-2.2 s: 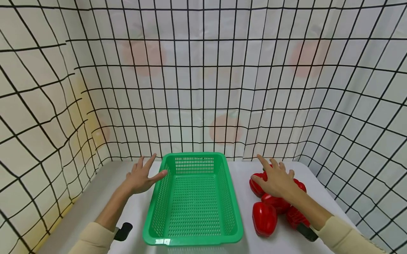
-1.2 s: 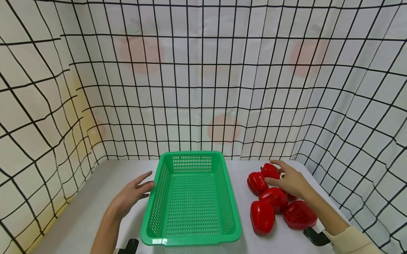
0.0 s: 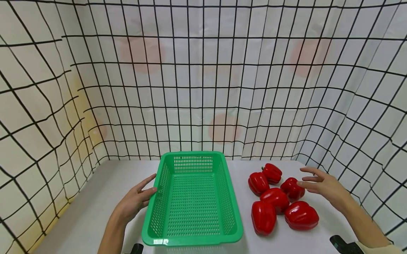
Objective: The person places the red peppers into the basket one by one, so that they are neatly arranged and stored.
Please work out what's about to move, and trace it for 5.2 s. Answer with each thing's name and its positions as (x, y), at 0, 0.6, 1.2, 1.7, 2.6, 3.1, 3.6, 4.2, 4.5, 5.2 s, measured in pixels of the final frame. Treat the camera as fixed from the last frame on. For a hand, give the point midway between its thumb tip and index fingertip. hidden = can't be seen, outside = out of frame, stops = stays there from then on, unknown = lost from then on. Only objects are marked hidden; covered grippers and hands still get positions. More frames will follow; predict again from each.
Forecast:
red bell pepper: (301, 216) (301, 216) (301, 216) (301, 216) (302, 216) (302, 215) (303, 214) (303, 205) (299, 197) (274, 183)
right hand: (302, 175) (314, 192) (311, 201) (308, 202) unknown

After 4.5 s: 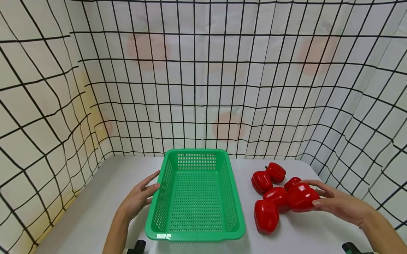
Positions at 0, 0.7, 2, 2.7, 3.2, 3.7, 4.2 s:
red bell pepper: (303, 198) (279, 183) (226, 161) (200, 152) (189, 152) (187, 159) (186, 164)
right hand: (308, 190) (282, 179) (229, 158) (202, 149) (190, 149) (189, 156) (187, 161)

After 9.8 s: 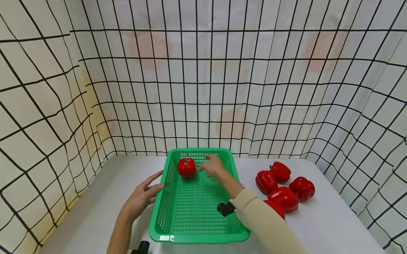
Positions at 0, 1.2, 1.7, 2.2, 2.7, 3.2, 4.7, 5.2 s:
red bell pepper: (274, 211) (274, 211) (274, 211) (274, 211) (274, 211) (274, 211) (269, 216) (267, 217)
right hand: (204, 162) (231, 155) (260, 155) (282, 163) (291, 176) (284, 188) (271, 204) (269, 203)

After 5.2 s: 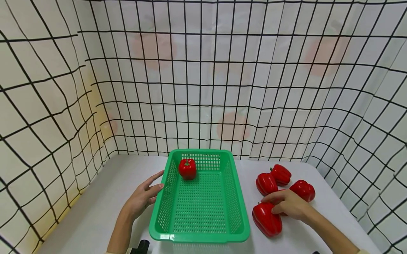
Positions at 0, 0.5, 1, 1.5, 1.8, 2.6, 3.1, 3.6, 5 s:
right hand: (269, 205) (265, 204) (265, 209) (265, 211) (264, 212) (265, 216) (265, 215) (262, 214) (262, 209)

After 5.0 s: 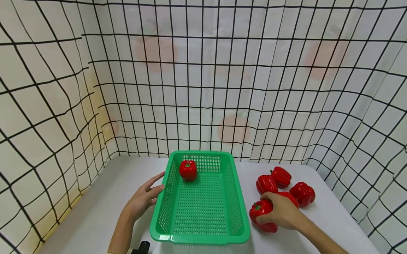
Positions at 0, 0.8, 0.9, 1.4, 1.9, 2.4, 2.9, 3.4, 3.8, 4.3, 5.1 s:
red bell pepper: (263, 215) (260, 211) (261, 212) (263, 212) (262, 211) (262, 194) (256, 176) (241, 163) (229, 158) (216, 157) (209, 163)
right hand: (262, 210) (263, 207) (263, 207) (264, 209) (262, 208) (264, 191) (257, 173) (243, 159) (231, 154) (219, 152) (212, 158)

